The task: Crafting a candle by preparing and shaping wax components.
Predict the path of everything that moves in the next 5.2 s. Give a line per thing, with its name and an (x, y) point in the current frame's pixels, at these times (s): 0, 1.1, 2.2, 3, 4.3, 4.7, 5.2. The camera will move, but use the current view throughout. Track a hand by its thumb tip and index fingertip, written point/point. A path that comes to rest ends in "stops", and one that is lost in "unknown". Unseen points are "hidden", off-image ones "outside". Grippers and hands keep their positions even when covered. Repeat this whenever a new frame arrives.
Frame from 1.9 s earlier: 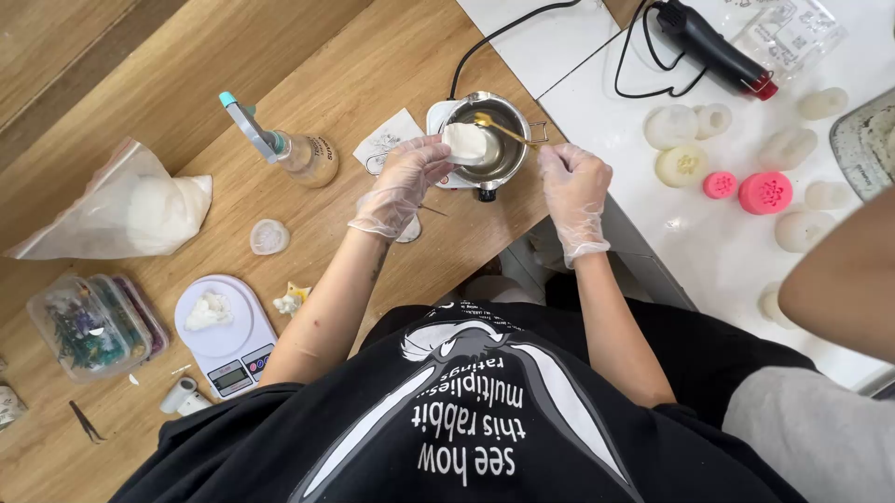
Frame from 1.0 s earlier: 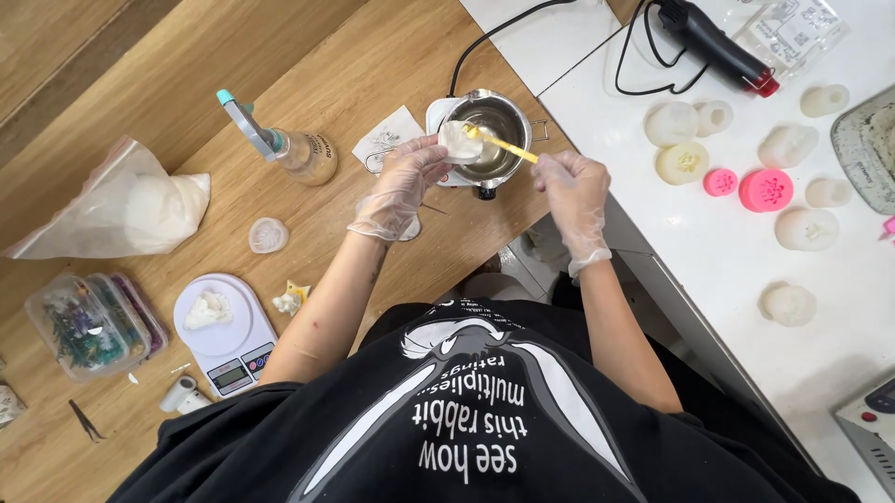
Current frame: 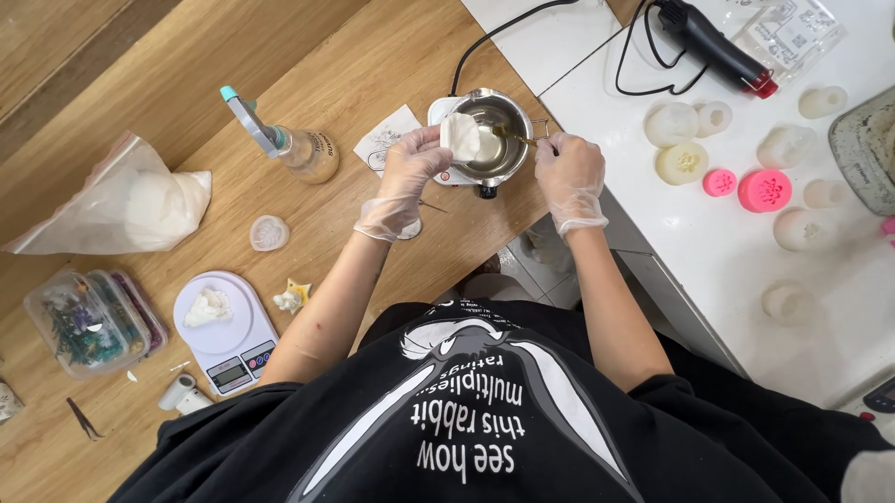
long gold spoon: (519, 138) (507, 156) (495, 155) (509, 156) (509, 153) (504, 145) (501, 145)
right hand: (542, 143)/(544, 156) (541, 178)/(541, 185) (537, 169)/(531, 184) (538, 158)/(536, 170) (533, 156)/(532, 170) (526, 148)/(526, 157) (544, 156)/(538, 167)

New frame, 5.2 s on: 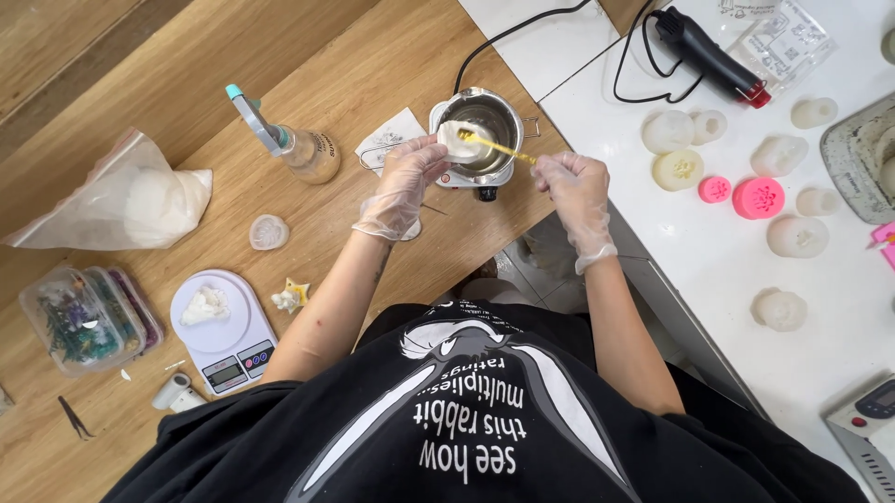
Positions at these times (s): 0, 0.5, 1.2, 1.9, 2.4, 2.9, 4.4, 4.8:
white wax piece: (461, 141) (459, 136) (446, 129) (449, 127) (445, 127) (446, 127) (458, 139) (459, 143)
long gold spoon: (499, 148) (515, 145) (499, 153) (515, 143) (493, 154) (498, 146) (495, 141) (516, 131)
left hand: (443, 146)/(446, 140) (447, 152)/(440, 127) (438, 148)/(436, 126) (441, 150)/(434, 122) (441, 150)/(435, 121) (438, 148)/(436, 127) (435, 145)/(440, 137) (439, 157)/(445, 141)
right hand: (541, 160)/(536, 170) (540, 152)/(542, 163) (527, 160)/(524, 166) (546, 153)/(546, 161) (521, 157)/(518, 169) (534, 156)/(534, 167) (533, 151)/(529, 163) (543, 140)/(545, 156)

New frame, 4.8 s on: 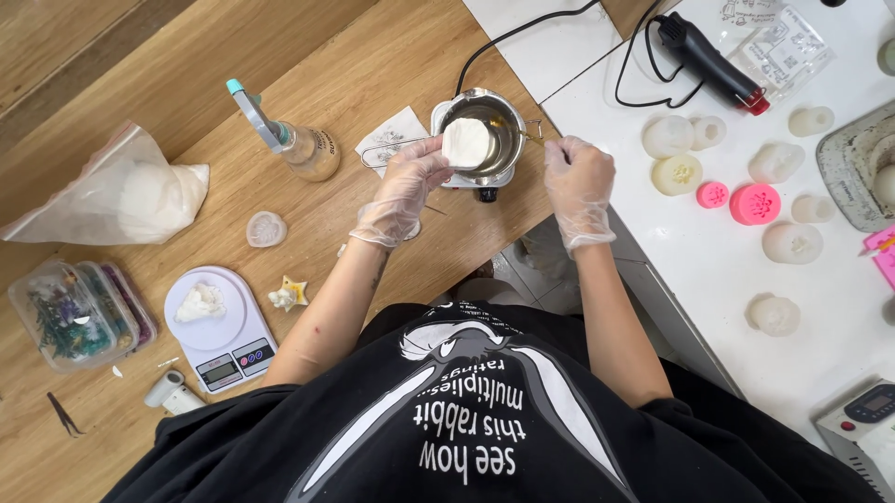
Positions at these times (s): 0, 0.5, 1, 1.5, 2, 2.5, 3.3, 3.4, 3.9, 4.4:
white wax piece: (466, 142) (467, 135) (460, 132) (465, 133) (461, 143) (452, 133) (464, 127) (465, 126) (462, 123) (461, 118)
long gold spoon: (523, 133) (512, 157) (520, 136) (520, 134) (512, 138) (509, 138) (518, 135) (516, 139) (493, 163) (510, 130)
left hand: (445, 156)/(451, 140) (446, 152)/(453, 133) (441, 152)/(446, 133) (443, 151)/(448, 134) (439, 158)/(447, 147) (434, 152)/(438, 136) (446, 148)/(451, 127) (447, 147)/(452, 125) stops
right hand: (550, 143)/(551, 159) (532, 159)/(532, 174) (559, 155)/(549, 169) (556, 156)/(551, 165) (536, 143)/(540, 163) (549, 151)/(541, 158) (544, 142)/(548, 161) (539, 145)/(541, 163) (520, 166)/(518, 175) (559, 152)/(550, 162)

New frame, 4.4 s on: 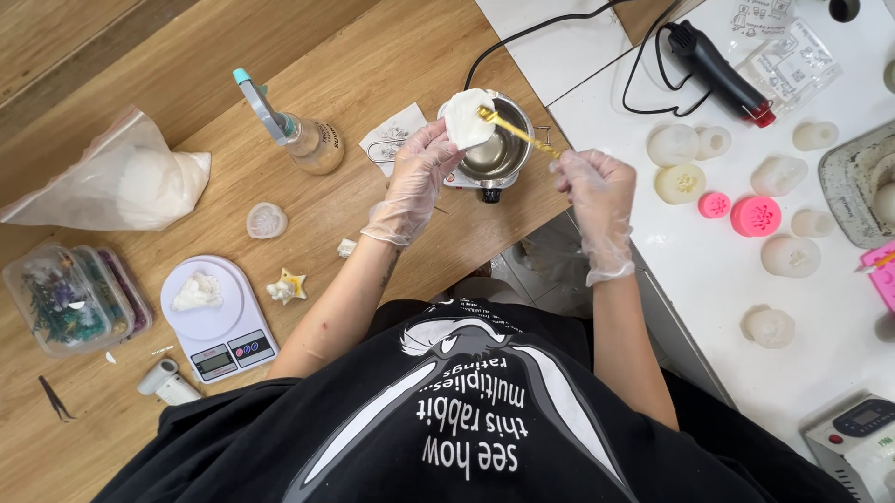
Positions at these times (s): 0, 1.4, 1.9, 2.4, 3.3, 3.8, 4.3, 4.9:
white wax piece: (468, 119) (488, 138) (478, 135) (475, 132) (466, 116) (469, 119) (489, 151) (494, 152)
long gold spoon: (517, 133) (515, 127) (534, 136) (515, 160) (519, 142) (525, 135) (542, 144) (549, 125)
left hand: (454, 144)/(455, 120) (462, 148)/(471, 134) (458, 153)/(466, 136) (457, 157)/(464, 129) (460, 146)/(450, 114) (459, 144)/(459, 118) (460, 158)/(475, 144) (464, 156)/(486, 142)
right hand: (565, 156)/(556, 166) (557, 143)/(553, 149) (565, 144)/(562, 164) (537, 162)/(536, 176) (562, 164)/(552, 171) (569, 157)/(562, 164) (593, 141)/(591, 144) (605, 111)/(602, 115)

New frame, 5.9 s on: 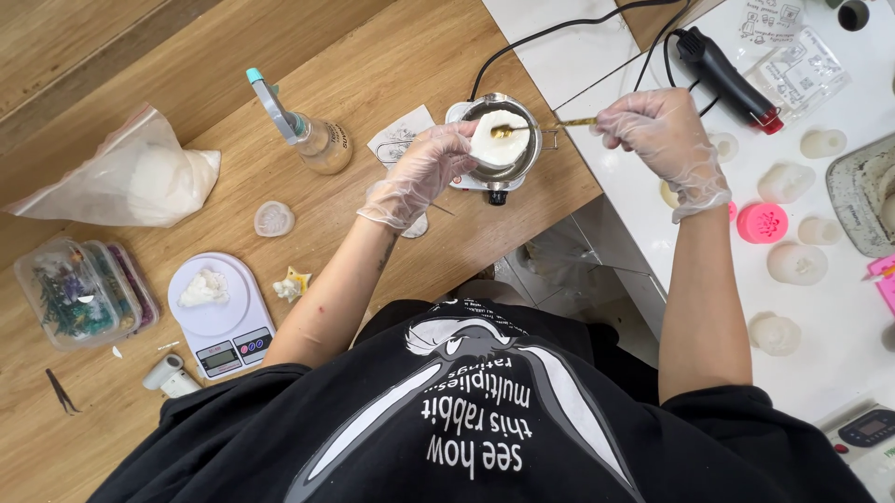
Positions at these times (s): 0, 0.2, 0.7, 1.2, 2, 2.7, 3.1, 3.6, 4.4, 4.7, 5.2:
white wax piece: (499, 138) (502, 141) (499, 135) (493, 130) (479, 116) (475, 106) (478, 109) (476, 115) (518, 104) (512, 126) (505, 127)
long gold spoon: (548, 126) (542, 118) (548, 101) (544, 115) (537, 116) (530, 140) (538, 121) (555, 112) (566, 161) (549, 160) (539, 154)
left hand: (467, 144)/(486, 129) (470, 144)/(488, 130) (471, 141)/(488, 126) (467, 138)/(478, 121) (470, 147)/(474, 108) (470, 144)/(471, 94) (476, 141)/(474, 100) (471, 144)/(476, 107) (502, 117)/(514, 99) (501, 130)/(506, 122) (496, 132)/(501, 125)
right hand: (602, 117)/(599, 122) (594, 115)/(589, 122) (602, 107)/(594, 112) (591, 119)/(586, 125) (588, 122)/(581, 139) (579, 139)/(576, 153) (587, 128)/(581, 142) (604, 127)/(595, 138) (599, 174)/(593, 186) (578, 164)/(573, 180) (571, 145)/(577, 172)

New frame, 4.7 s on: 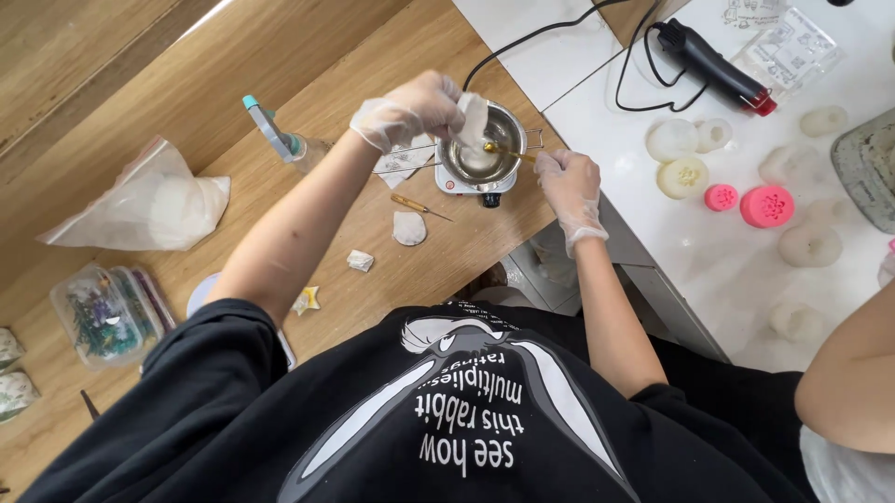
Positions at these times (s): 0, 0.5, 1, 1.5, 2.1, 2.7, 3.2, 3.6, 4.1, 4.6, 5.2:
white wax piece: (471, 120) (467, 122) (462, 110) (453, 105) (413, 130) (426, 133) (457, 131) (453, 114) (452, 85) stops
long gold spoon: (513, 152) (505, 147) (499, 152) (509, 145) (506, 146) (503, 137) (515, 118) (507, 111) (509, 106) (508, 111) (510, 121)
left hand: (459, 125)/(466, 117) (457, 128)/(463, 120) (456, 124)/(460, 114) (444, 132)/(451, 99) (378, 115)/(412, 112) (396, 112)/(424, 115) (427, 107)/(453, 106) (419, 105)/(450, 98) (416, 76)/(442, 70) stops
right hand: (541, 155)/(539, 171) (534, 136)/(545, 162) (539, 164)/(532, 172) (528, 179)/(543, 197) (539, 146)/(545, 166) (561, 150)/(554, 168) (563, 133)/(563, 148) (565, 130)/(560, 144) (570, 127)/(561, 141) (566, 130)/(559, 145) (568, 134)/(560, 146)

